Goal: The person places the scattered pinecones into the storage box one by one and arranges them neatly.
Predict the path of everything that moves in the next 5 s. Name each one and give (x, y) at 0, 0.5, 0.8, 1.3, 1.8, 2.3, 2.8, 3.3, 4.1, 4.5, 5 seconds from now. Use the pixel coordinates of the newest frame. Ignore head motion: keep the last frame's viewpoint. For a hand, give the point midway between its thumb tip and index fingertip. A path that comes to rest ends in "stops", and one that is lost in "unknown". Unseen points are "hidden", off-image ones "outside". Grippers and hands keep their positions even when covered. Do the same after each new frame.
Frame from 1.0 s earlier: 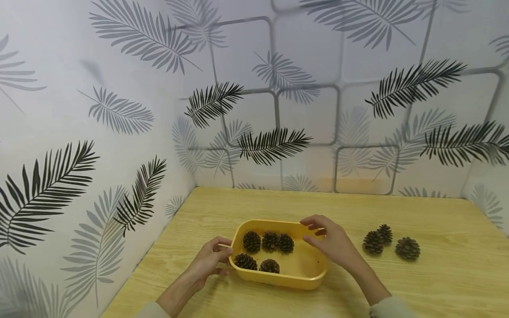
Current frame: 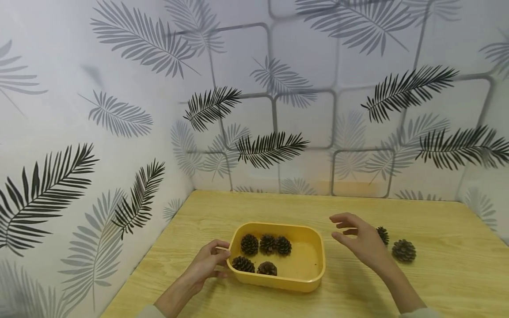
dark brown pinecone: (368, 244) (368, 244) (368, 244) (368, 244) (368, 244) (368, 244) (366, 245) (365, 247) (361, 243) (358, 240) (351, 238)
right hand: (325, 220) (339, 221) (345, 222) (357, 223) (363, 225) (359, 229) (356, 234) (352, 237) (349, 231) (347, 229) (340, 226)

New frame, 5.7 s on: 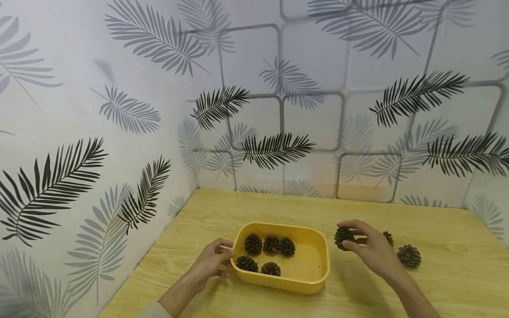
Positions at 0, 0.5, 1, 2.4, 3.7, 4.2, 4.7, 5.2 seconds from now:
dark brown pinecone: (344, 238) (336, 238) (325, 239) (298, 250) (291, 266) stops
right hand: (334, 226) (327, 225) (316, 227) (291, 239) (287, 253) (288, 249) (297, 242) (315, 236)

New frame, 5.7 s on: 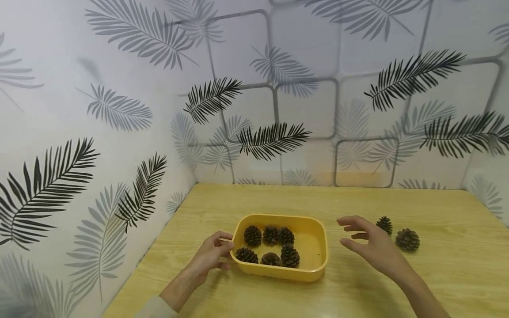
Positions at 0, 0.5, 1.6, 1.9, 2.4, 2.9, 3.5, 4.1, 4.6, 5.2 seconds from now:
large round pinecone: (407, 239) (407, 239) (407, 239) (407, 239) (407, 239) (406, 241) (407, 244) (406, 240) (401, 235) (394, 230)
right hand: (332, 224) (351, 222) (386, 220) (392, 222) (393, 223) (392, 227) (392, 230) (391, 226) (386, 223) (379, 219)

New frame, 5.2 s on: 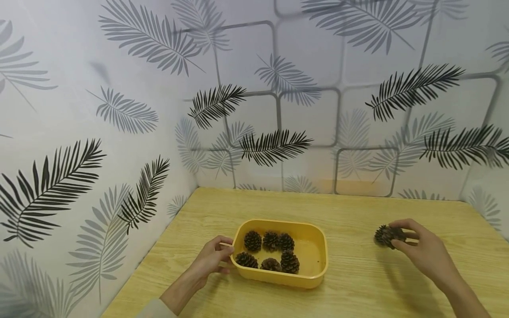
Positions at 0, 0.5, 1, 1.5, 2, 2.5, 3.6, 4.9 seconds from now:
large round pinecone: (394, 237) (388, 234) (375, 234) (360, 233) (343, 232) (327, 234) (307, 238) (307, 244)
right hand: (379, 227) (372, 224) (362, 224) (349, 224) (334, 225) (318, 225) (299, 230) (298, 236)

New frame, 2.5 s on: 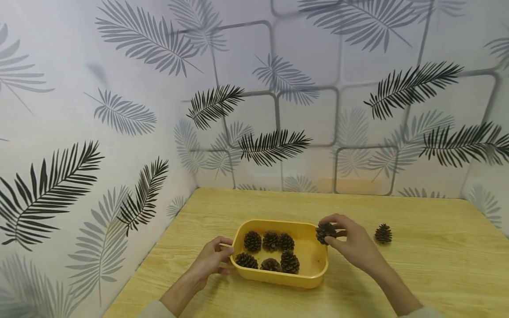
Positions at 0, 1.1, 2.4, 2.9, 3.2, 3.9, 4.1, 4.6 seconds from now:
large round pinecone: (326, 233) (306, 237) (307, 244) stops
right hand: (317, 225) (298, 230) (298, 236) (297, 234) (301, 231) (317, 226) (320, 226) (332, 224)

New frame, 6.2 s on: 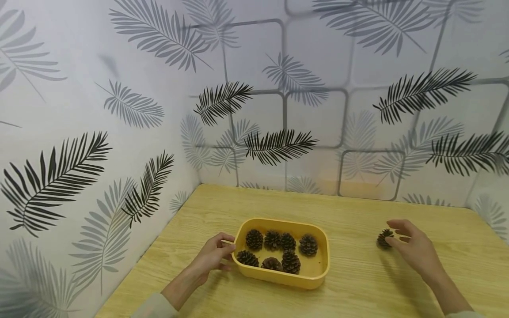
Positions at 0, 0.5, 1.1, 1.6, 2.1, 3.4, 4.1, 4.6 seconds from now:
small pointed pinecone: (385, 238) (385, 238) (385, 238) (385, 242) (381, 240) (348, 232) (326, 241) (315, 252)
right hand: (376, 224) (379, 224) (376, 224) (374, 230) (370, 229) (340, 223) (318, 232) (307, 243)

